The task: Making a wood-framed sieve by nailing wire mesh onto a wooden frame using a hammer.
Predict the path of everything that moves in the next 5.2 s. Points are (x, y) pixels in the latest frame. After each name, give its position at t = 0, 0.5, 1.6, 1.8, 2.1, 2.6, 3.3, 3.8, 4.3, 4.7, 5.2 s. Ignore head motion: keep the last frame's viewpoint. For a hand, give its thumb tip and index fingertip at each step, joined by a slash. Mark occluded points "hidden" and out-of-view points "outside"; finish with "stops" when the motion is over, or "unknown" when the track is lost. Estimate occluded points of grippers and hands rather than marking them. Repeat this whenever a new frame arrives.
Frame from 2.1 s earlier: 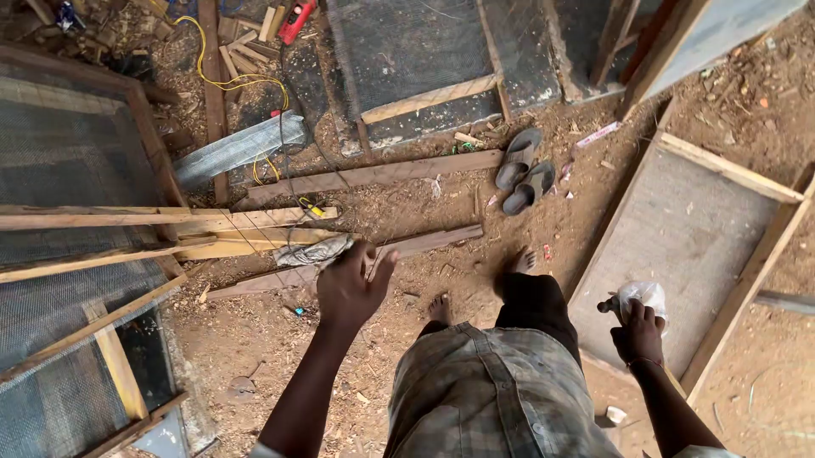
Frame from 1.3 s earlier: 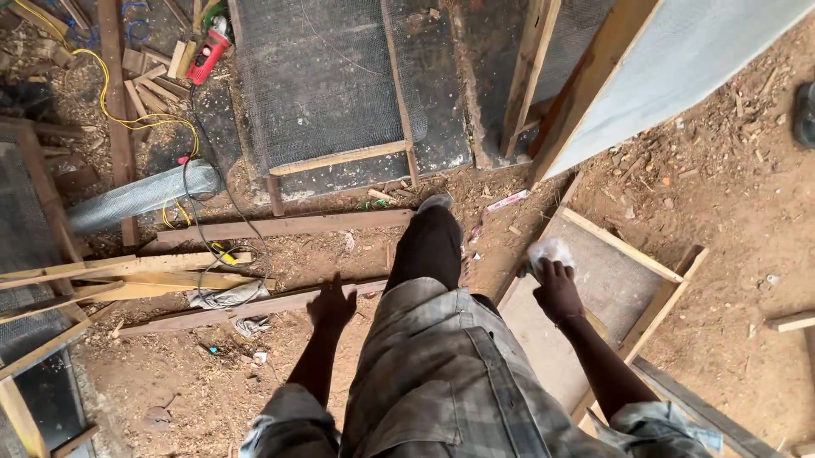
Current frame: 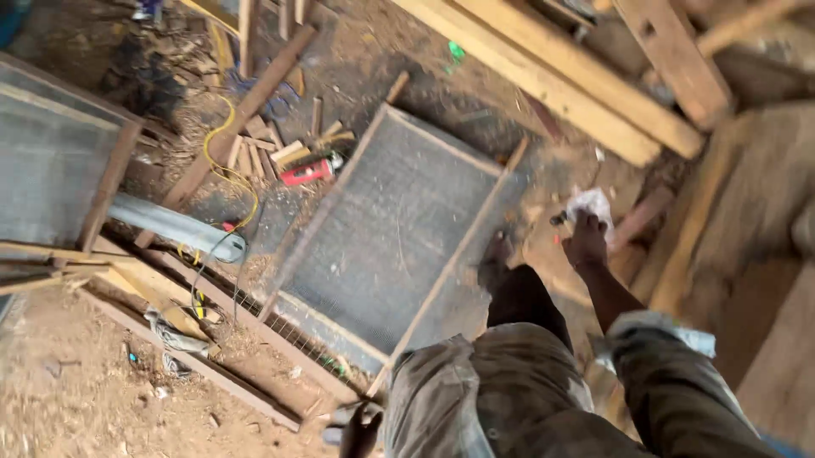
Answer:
coarse wire mesh sheet: (299, 343) (349, 197) (372, 201) (374, 202) (390, 200) (404, 201) (401, 198) (398, 205) (413, 207) (419, 200) (421, 196)
wooden-handled hammer: (576, 232) (562, 55) outside (336, 43) (351, 106) (366, 102) (376, 88) stops
small plastic bag of nails: (590, 207) (551, 32) outside (323, 45) (338, 107) (356, 105) (360, 92) stops
left hand: (379, 415)/(366, 402) (470, 164)/(454, 156) unknown
right hand: (564, 242)/(575, 213) (553, 70)/(541, 47) (372, 1)/(348, 2) (349, 48)/(329, 49) (358, 100)/(344, 108) (364, 104)/(349, 104) (360, 129)/(357, 132) (361, 123)/(359, 127) (387, 117)/(384, 120) stops

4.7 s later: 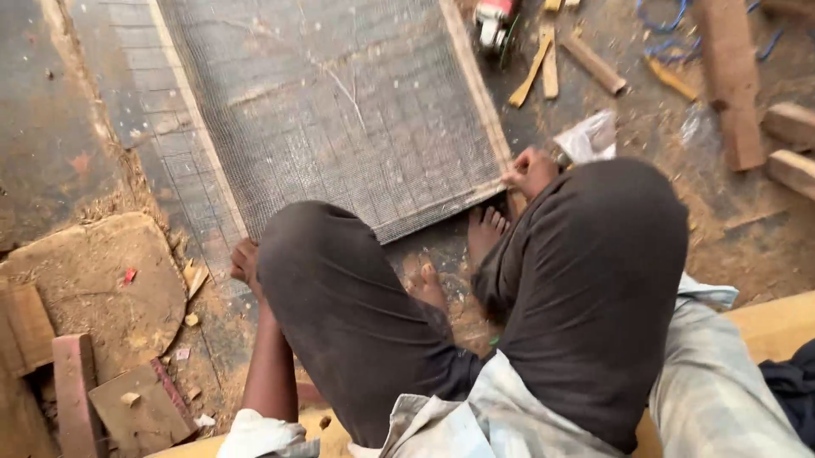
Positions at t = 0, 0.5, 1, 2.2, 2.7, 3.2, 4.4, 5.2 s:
coarse wire mesh sheet: (312, 108) (318, 119) (304, 129) (295, 109) (292, 83) (288, 72) (297, 69) (301, 73)
left hand: (289, 251)/(280, 244) (298, 246)/(278, 230) (306, 248)/(279, 221) (279, 203)/(260, 193) (275, 196)/(256, 192) (275, 201)/(254, 195) (266, 202)/(246, 191) (271, 191)/(248, 177)
right hand: (502, 179)/(517, 169) (506, 180)/(515, 178) (493, 162)/(498, 164) (476, 122)/(477, 120) (472, 122)/(458, 111) (479, 135)/(472, 133) (477, 128)/(476, 114) (483, 133)/(475, 123)

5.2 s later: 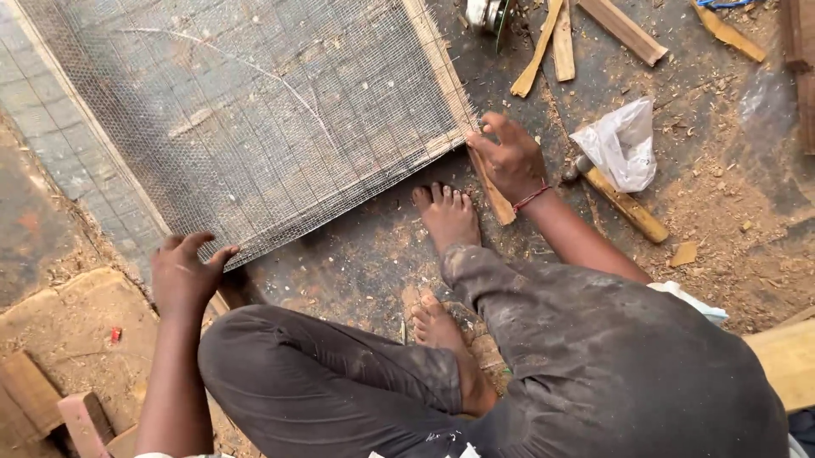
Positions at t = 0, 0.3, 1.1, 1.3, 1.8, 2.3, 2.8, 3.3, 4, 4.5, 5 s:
coarse wire mesh sheet: (236, 108) (249, 104) (264, 31) (256, 30) (284, 72) (288, 87) (281, 92) (307, 86) (280, 95) (278, 93) (269, 108)
small plastic bag of nails: (620, 145) (620, 145) (612, 140) (626, 141) (572, 105) (534, 116) (547, 114) (547, 118) (550, 112) (552, 111) (528, 88)
left hand: (236, 250)/(206, 237) (352, 187)/(333, 141) (479, 151)/(469, 97) (478, 155)/(468, 101) (476, 156)/(468, 104) (478, 158)/(469, 103) (475, 156)/(466, 101) (479, 157)/(469, 102) (472, 163)/(467, 102) (477, 146)/(465, 96) (465, 125)/(451, 87)
right hand: (482, 146)/(471, 137) (482, 153)/(477, 142) (611, 150)/(621, 138) (636, 149)/(643, 134) (571, 140)/(580, 100) (532, 144)/(516, 125) (543, 125)/(544, 117) (539, 143)/(547, 125) (571, 122)/(574, 99) (567, 132)/(568, 136) (564, 124)/(565, 113)

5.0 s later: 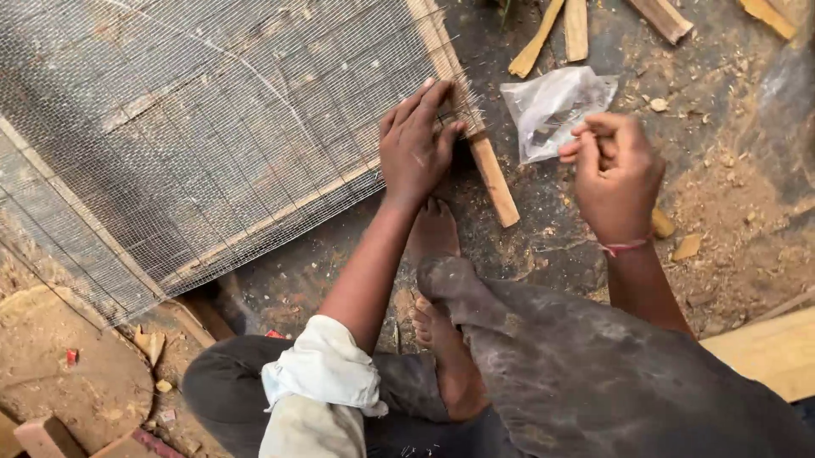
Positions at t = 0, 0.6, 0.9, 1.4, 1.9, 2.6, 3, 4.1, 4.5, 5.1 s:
coarse wire mesh sheet: (216, 114) (225, 137) (199, 116) (177, 91) (160, 82) (187, 98) (192, 97) (209, 109) (210, 119) (216, 117)
wooden-handled hammer: (657, 219) (657, 219) (657, 219) (657, 219) (657, 219) (618, 189) (598, 222) (534, 132) (695, 140) (558, 145)
left hand: (461, 127)/(446, 82) (456, 118)/(445, 84) (461, 120)/(448, 87) (459, 118)/(455, 97) (460, 114)/(460, 102) (465, 115)/(459, 106) (466, 113)/(457, 101) (446, 118)/(438, 93) (440, 120)/(436, 94) (438, 122)/(437, 88)
right hand: (581, 131)/(583, 118) (473, 108)/(469, 100) (468, 105)/(464, 88) (476, 111)/(467, 99) (484, 116)/(470, 102) (594, 198)/(634, 176) (585, 210)/(579, 207) (531, 176)/(548, 118) (575, 171)/(614, 110) (545, 178)/(563, 141)

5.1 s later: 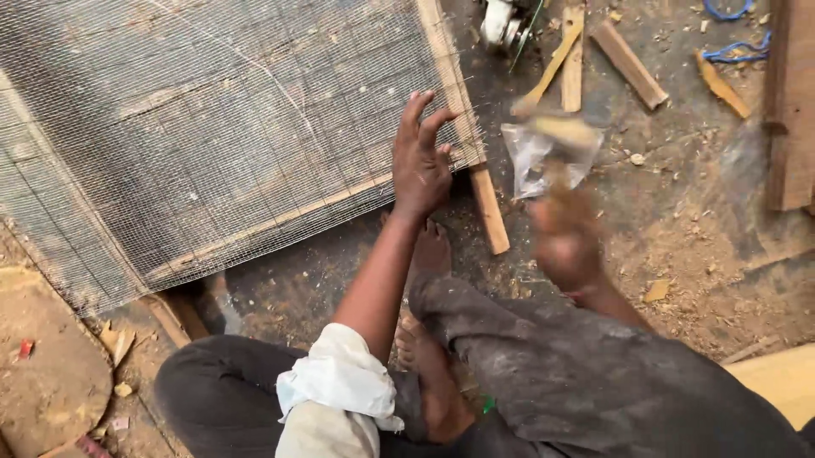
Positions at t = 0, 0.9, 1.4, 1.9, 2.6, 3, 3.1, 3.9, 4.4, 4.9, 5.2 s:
coarse wire mesh sheet: (229, 114) (226, 129) (228, 120) (254, 127) (254, 127) (254, 127) (254, 127) (253, 155) (242, 154) (236, 165) (230, 167)
wooden-handled hammer: (560, 172) (569, 194) (553, 200) (556, 279) (549, 277) (542, 254) (537, 249) (529, 248) (386, 179) (363, 183) (352, 195)
small plastic bag of nails: (550, 156) (550, 156) (550, 156) (556, 144) (558, 141) (543, 131) stops
left hand: (446, 144)/(451, 112) (434, 140)/(425, 104) (437, 146)/(441, 119) (569, 176)/(557, 166) (547, 185)/(576, 161) (348, 192)/(340, 182) (319, 185)/(315, 178) (339, 182)/(339, 178) (342, 176)/(329, 160) (337, 177)/(311, 161) (290, 182)/(271, 163)
right hand: (541, 204)/(562, 171) (544, 204)/(558, 184) (538, 233)/(556, 207) (530, 304)/(542, 299) (513, 295)/(525, 288) (404, 221)/(400, 195) (403, 222)/(398, 190) (410, 204)/(413, 194) (427, 211)/(426, 162) (407, 218)/(400, 173) (403, 221)/(390, 179)

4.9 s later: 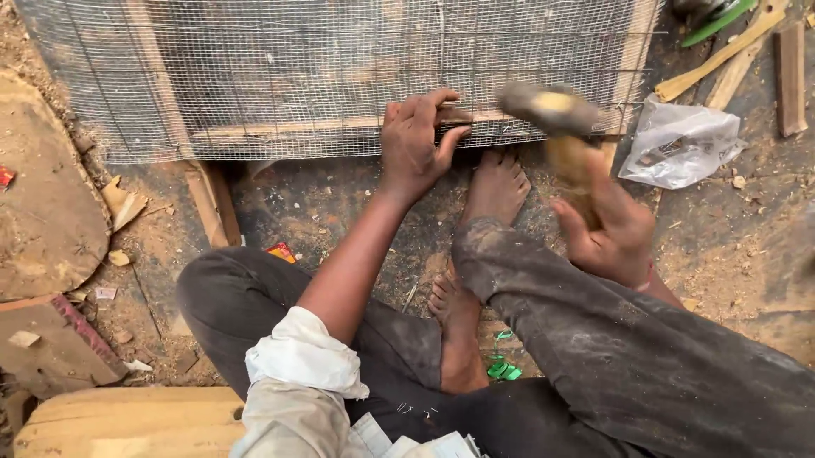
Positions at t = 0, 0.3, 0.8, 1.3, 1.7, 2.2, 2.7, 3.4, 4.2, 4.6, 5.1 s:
coarse wire mesh sheet: (350, 66) (346, 67) (351, 66) (342, 76) (341, 78) (344, 80) (341, 89) (344, 94) (348, 91) (360, 99) (367, 103)
wooden-handled hammer: (569, 159) (512, 156) (512, 157) (510, 160) (622, 142) (504, 131) (505, 146) (571, 117) (568, 219) (560, 219) (560, 219)
left hand: (464, 123)/(449, 95) (409, 111)/(398, 80) (324, 81)/(264, 41) (321, 88)/(266, 49) (318, 90)/(267, 52) (317, 91)/(269, 51) (321, 95)/(269, 51) (327, 89)/(270, 47) (327, 96)/(274, 44) (319, 101)/(266, 38) (319, 105)/(273, 46)
right hand: (553, 205)/(587, 154) (526, 200)/(538, 150) (524, 201)/(535, 153) (528, 199)/(539, 144) (580, 201)/(600, 158) (544, 180)/(525, 125) (552, 190)/(526, 143) (578, 179)/(569, 146) (554, 251)/(562, 251) (649, 208)/(650, 209) (687, 160)/(688, 152)

